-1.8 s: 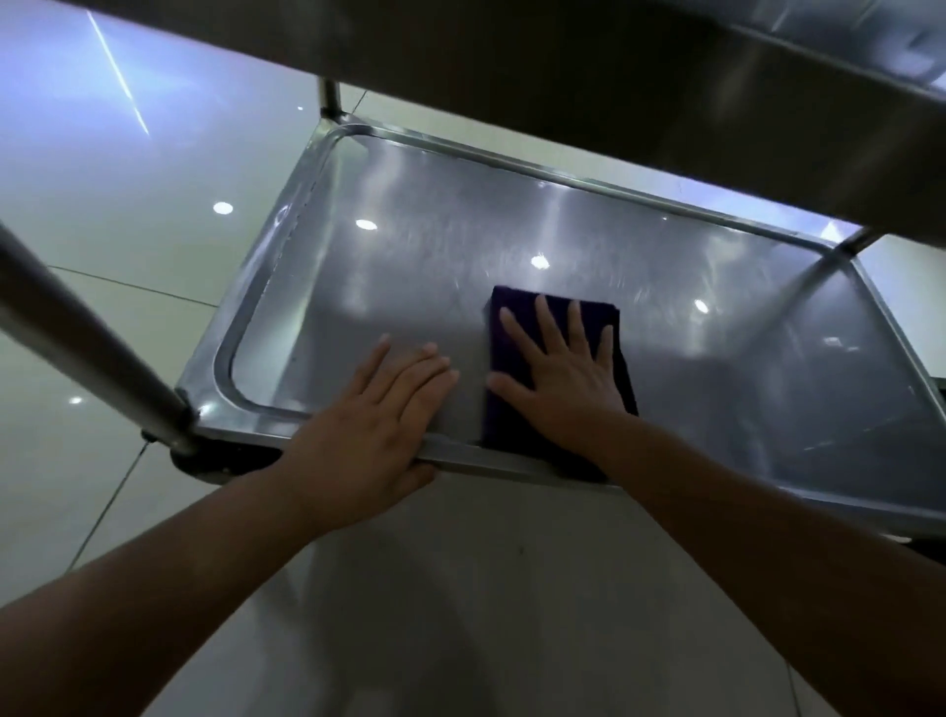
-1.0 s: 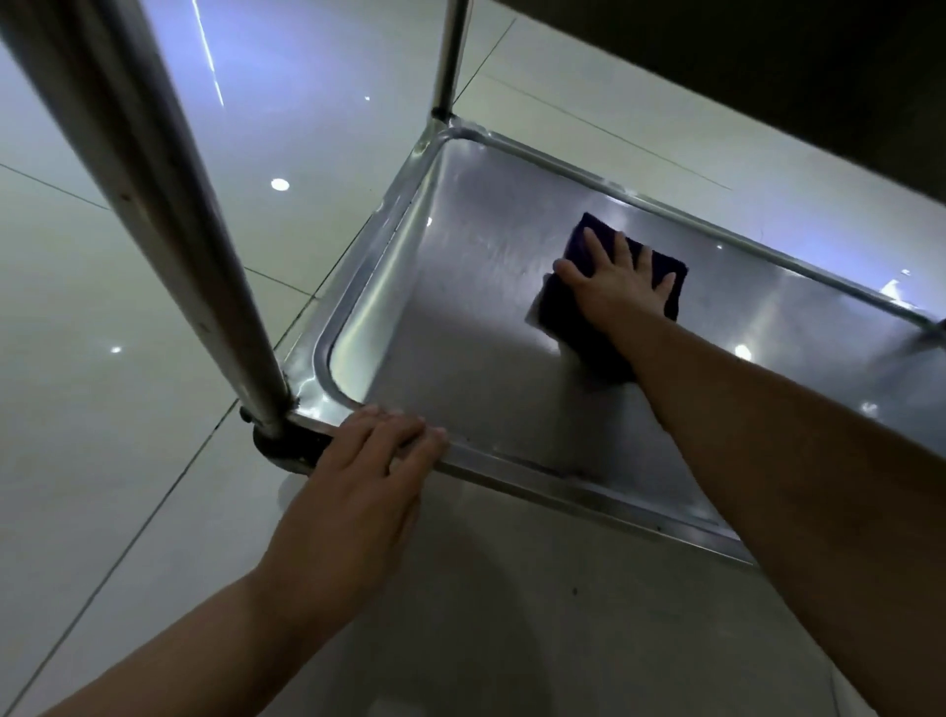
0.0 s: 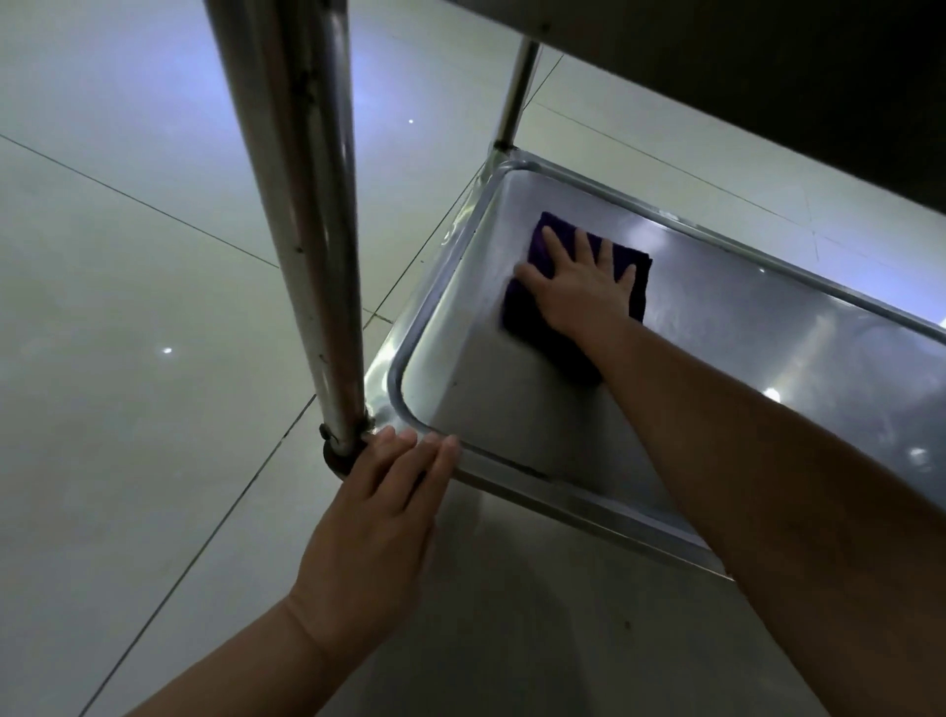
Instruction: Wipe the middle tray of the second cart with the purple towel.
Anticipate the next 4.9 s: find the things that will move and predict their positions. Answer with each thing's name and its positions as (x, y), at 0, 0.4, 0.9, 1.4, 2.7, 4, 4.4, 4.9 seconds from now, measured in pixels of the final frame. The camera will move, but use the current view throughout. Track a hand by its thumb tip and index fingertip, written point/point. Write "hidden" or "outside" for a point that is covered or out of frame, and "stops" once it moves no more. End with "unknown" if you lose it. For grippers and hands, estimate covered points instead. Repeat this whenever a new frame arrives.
purple towel: (578, 296) (534, 283) (482, 426) (682, 519) outside hidden hidden hidden
left hand: (426, 505)/(444, 440) (422, 512)/(443, 438) (371, 510)/(390, 462) (521, 555)/(547, 500) outside unknown
right hand: (519, 270)/(548, 230) (474, 257)/(499, 211) (406, 425)/(418, 348) (672, 585)/(614, 516) outside unknown

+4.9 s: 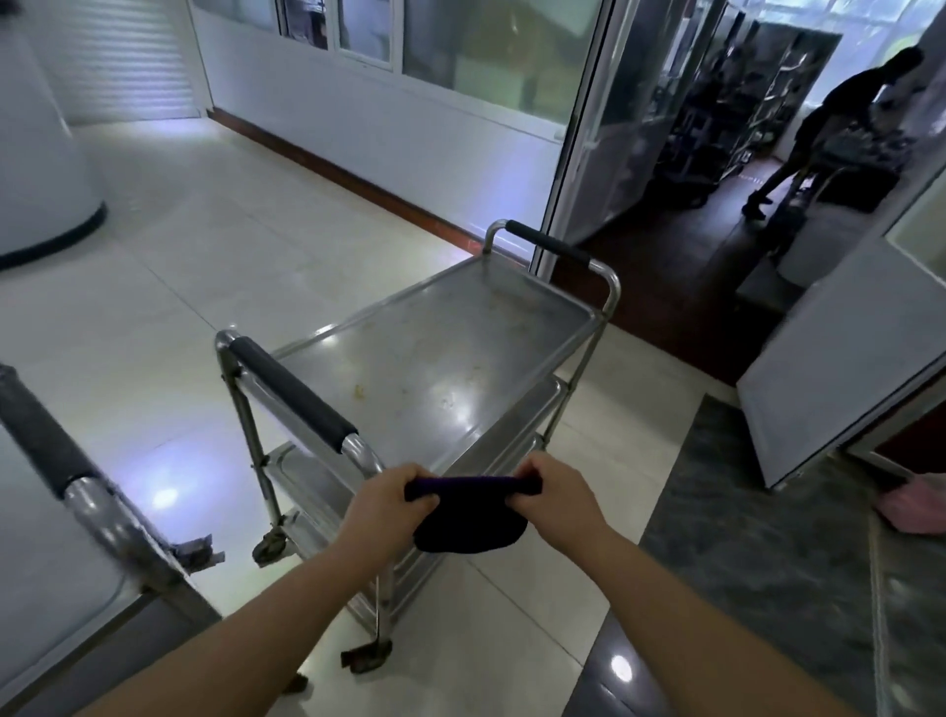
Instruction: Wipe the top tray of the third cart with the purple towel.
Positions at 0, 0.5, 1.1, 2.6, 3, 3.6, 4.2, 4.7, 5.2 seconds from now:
purple towel: (471, 512) (460, 428) (435, 425) (430, 423) (492, 373) (443, 400) (385, 417) (465, 349) (442, 365)
left hand: (433, 499)/(442, 491) (419, 417)/(420, 407) (377, 409)/(369, 387) (368, 460)/(358, 431) (371, 455)/(362, 436) (368, 449)/(355, 441) (372, 461)/(359, 441) (367, 444)/(365, 438) (366, 435)/(354, 427)
right hand: (512, 499)/(516, 490) (479, 400)/(481, 391) (430, 378)/(416, 362) (413, 442)/(388, 416) (476, 386)/(464, 357) (417, 416)/(412, 380) (363, 435)/(341, 406) (443, 357)/(436, 334) (416, 372)/(416, 347)

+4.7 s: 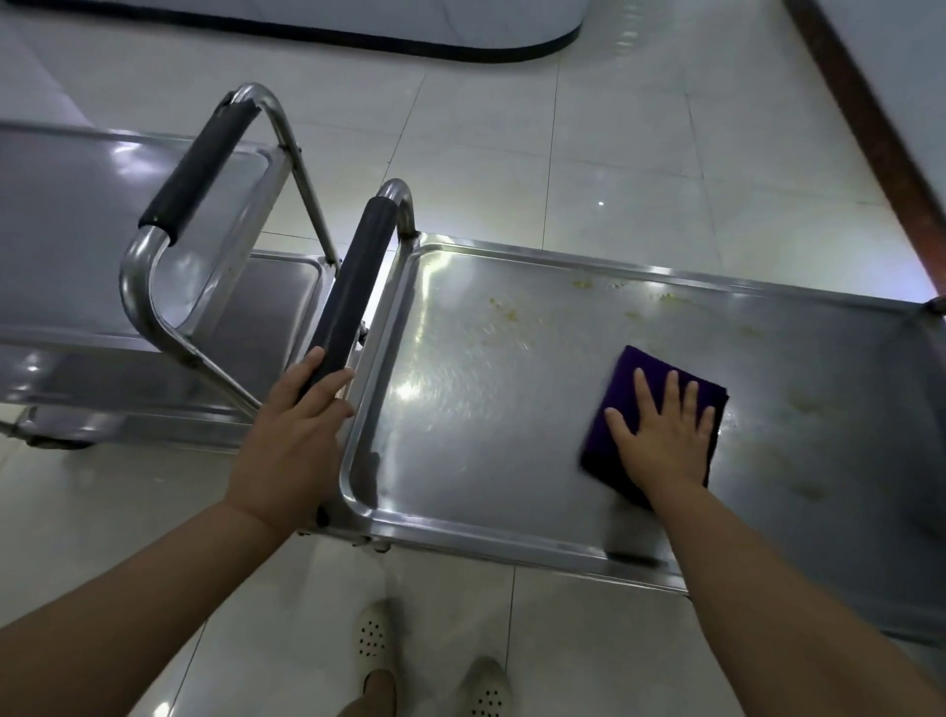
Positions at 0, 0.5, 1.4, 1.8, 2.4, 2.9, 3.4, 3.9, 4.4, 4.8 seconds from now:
purple towel: (656, 429) (591, 417) (419, 334) (556, 326) (466, 324) (438, 281) (628, 301) (641, 301) (559, 287) (707, 300)
left hand: (330, 426)/(342, 416) (343, 416)/(352, 391) (349, 298)/(362, 242) (351, 297)/(361, 247) (358, 314)/(364, 263) (351, 292)/(361, 264) (366, 329)/(382, 270) (478, 368)/(493, 301) (465, 354)/(480, 308) (475, 372)/(487, 308)
right hand: (609, 410)/(641, 371) (545, 394)/(589, 363) (370, 332)/(389, 289) (517, 321)/(537, 279) (419, 319)/(447, 277) (399, 275)/(415, 240) (592, 287)/(618, 258) (597, 285)/(629, 258) (514, 284)/(524, 247) (667, 289)/(691, 259)

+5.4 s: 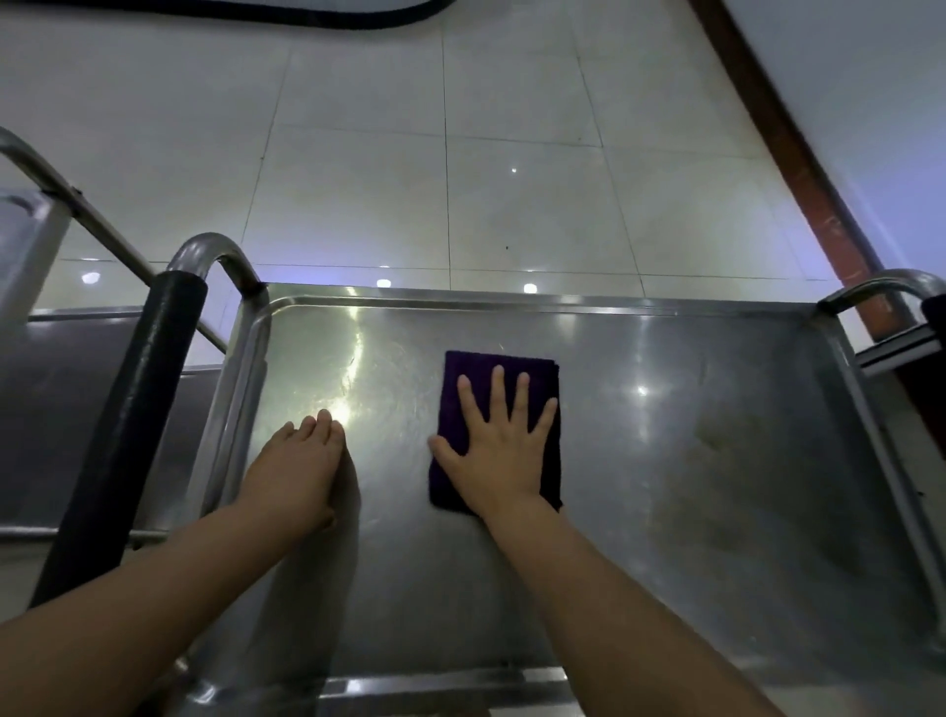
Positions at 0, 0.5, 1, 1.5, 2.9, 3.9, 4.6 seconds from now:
purple towel: (497, 433) (547, 462) (747, 460) (641, 495) (594, 609) (647, 689) (639, 686)
left hand: (333, 510)/(341, 410) (332, 523)/(337, 416) (374, 499)/(389, 418) (462, 562)/(469, 463) (462, 575)/(467, 479) (460, 587)/(461, 495) (460, 596)/(460, 507)
right hand: (434, 434)/(467, 373) (501, 465)/(509, 405) (704, 449)/(726, 399) (590, 489)/(605, 432) (534, 597)/(564, 527) (592, 687)/(620, 607) outside/(597, 694)

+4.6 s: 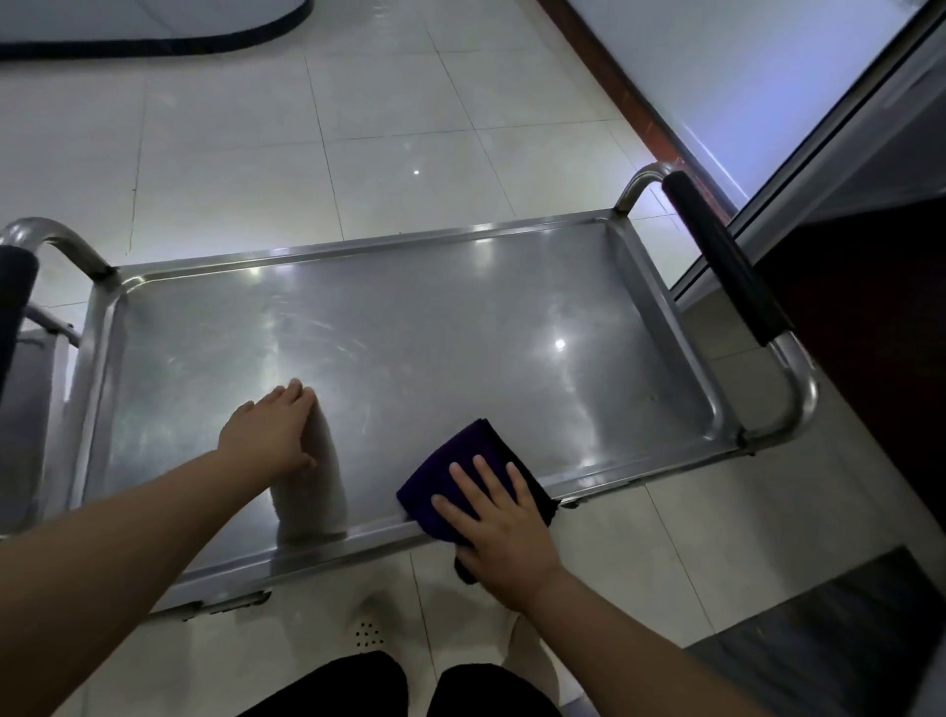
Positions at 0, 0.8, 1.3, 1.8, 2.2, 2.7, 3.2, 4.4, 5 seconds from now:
purple towel: (477, 494) (691, 421) (597, 310) (640, 372) (681, 403) (663, 357) (619, 253) (608, 276) (488, 239)
left hand: (318, 459)/(309, 393) (551, 443)/(531, 358) (544, 433)/(525, 349) (538, 433)/(521, 354) (545, 445)/(524, 364) (533, 367)/(517, 298) (521, 375)/(510, 298) (522, 368)/(510, 291) (519, 365)/(511, 286)
right hand: (465, 558)/(447, 509) (664, 445)/(655, 407) (558, 318)/(553, 279) (598, 378)/(605, 330) (640, 405)/(653, 357) (622, 359)/(633, 320) (583, 253)/(595, 219) (578, 287)/(572, 246) (457, 250)/(449, 213)

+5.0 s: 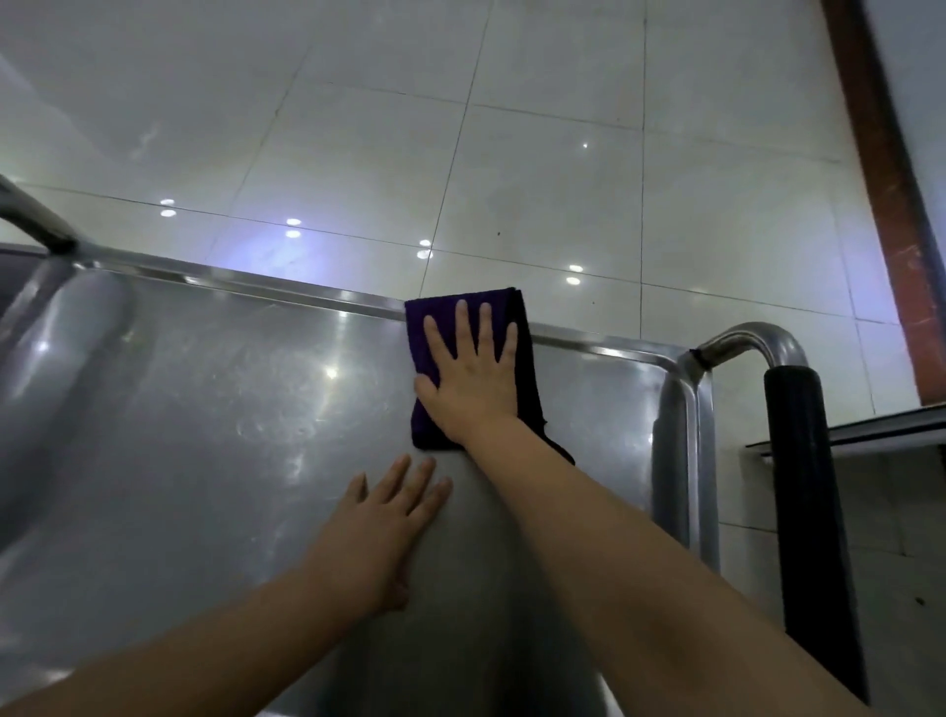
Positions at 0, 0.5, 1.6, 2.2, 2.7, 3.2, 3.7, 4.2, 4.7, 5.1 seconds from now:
purple towel: (475, 370) (645, 405) (434, 351) (617, 423) (299, 360) (299, 433) (633, 515) (592, 522) (432, 587) (668, 646)
left hand: (411, 585)/(449, 471) (388, 525)/(428, 436) (263, 468)/(276, 365) (286, 475)/(296, 369) (129, 457)/(126, 374) (116, 529)/(110, 414) (297, 623)/(301, 488) (322, 631)/(324, 493) (284, 648)/(286, 505) (292, 644)/(295, 503)
right hand: (421, 373)/(435, 315) (605, 386)/(644, 342) (396, 342)/(410, 287) (580, 397)/(626, 367) (252, 348)/(281, 299) (255, 440)/(266, 375) (605, 505)/(631, 447) (544, 502)/(591, 454) (386, 600)/(401, 516) (624, 626)/(671, 572)

